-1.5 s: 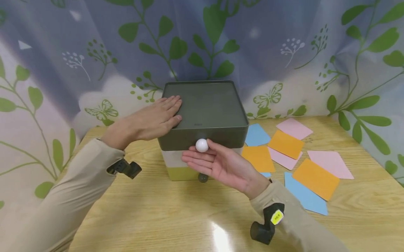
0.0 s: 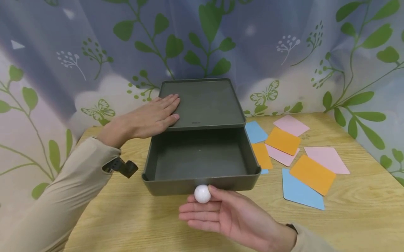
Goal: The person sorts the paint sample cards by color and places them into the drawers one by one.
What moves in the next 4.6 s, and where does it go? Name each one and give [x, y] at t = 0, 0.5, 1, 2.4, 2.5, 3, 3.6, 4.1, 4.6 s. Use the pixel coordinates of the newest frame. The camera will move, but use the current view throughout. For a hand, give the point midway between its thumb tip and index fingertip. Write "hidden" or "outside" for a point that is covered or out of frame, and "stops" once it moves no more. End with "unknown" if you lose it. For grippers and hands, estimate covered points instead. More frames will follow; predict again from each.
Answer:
orange card: [313, 175] [313, 175] [313, 175] [319, 173] [322, 168] [295, 134] [278, 130] [266, 131] [205, 149]

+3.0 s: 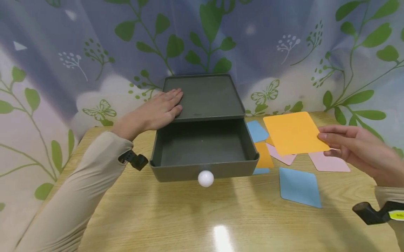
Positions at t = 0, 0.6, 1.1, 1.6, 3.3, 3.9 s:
orange card: [295, 133] [278, 129] [266, 130] [206, 148] stops
orange card: [263, 155] [263, 155] [263, 155] [263, 155] [265, 158] [275, 151]
right hand: [315, 136] [294, 130] [280, 129] [259, 126] [252, 148] [271, 139]

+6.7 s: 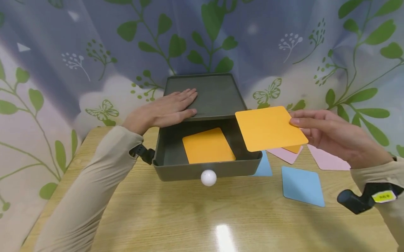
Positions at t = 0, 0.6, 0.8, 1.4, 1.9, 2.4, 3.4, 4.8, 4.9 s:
orange card: hidden [257, 132] [237, 142] [203, 149] stops
orange card: [291, 147] [291, 147] [291, 147] [291, 147] [291, 147] [283, 138] [285, 139] [271, 125] [271, 125]

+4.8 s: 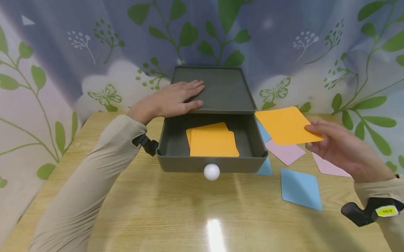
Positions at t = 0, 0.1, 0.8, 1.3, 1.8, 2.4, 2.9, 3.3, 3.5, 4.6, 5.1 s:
dark green drawer with white knob: [212, 147] [212, 147] [212, 147] [212, 147] [211, 147] [212, 137] [210, 123] [210, 120] stops
white drawer with green knob: hidden hidden hidden hidden hidden hidden [208, 139] [208, 139] [208, 139] [208, 143] [208, 149]
orange card: [288, 126] [288, 126] [229, 142] [229, 142] [229, 142] [229, 142] hidden hidden hidden hidden hidden
right hand: [300, 128] [301, 126] [284, 139] [260, 191] [217, 186] [214, 163] [211, 139] [210, 133] [207, 147] [207, 149] [207, 159]

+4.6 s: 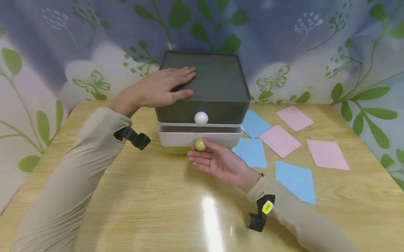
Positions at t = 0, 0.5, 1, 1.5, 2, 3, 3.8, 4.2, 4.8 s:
white drawer with green knob: [200, 137] [200, 143] [201, 153] stops
light blue card: [295, 182] [295, 182] [295, 182] [295, 182] [295, 182] [297, 187] [291, 185] [291, 153] [194, 155]
right hand: [199, 142] [199, 154] [200, 173] [198, 179] [229, 191] [290, 179] [299, 173] [307, 150] [262, 136]

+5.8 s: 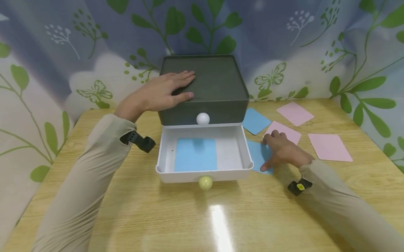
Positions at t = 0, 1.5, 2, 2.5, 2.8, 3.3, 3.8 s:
light blue card: [260, 157] [283, 146] [283, 132] [268, 134] [269, 137] [212, 153] [212, 153]
right hand: [259, 155] [297, 152] [300, 141] [291, 137] [288, 144] [262, 140] [262, 124]

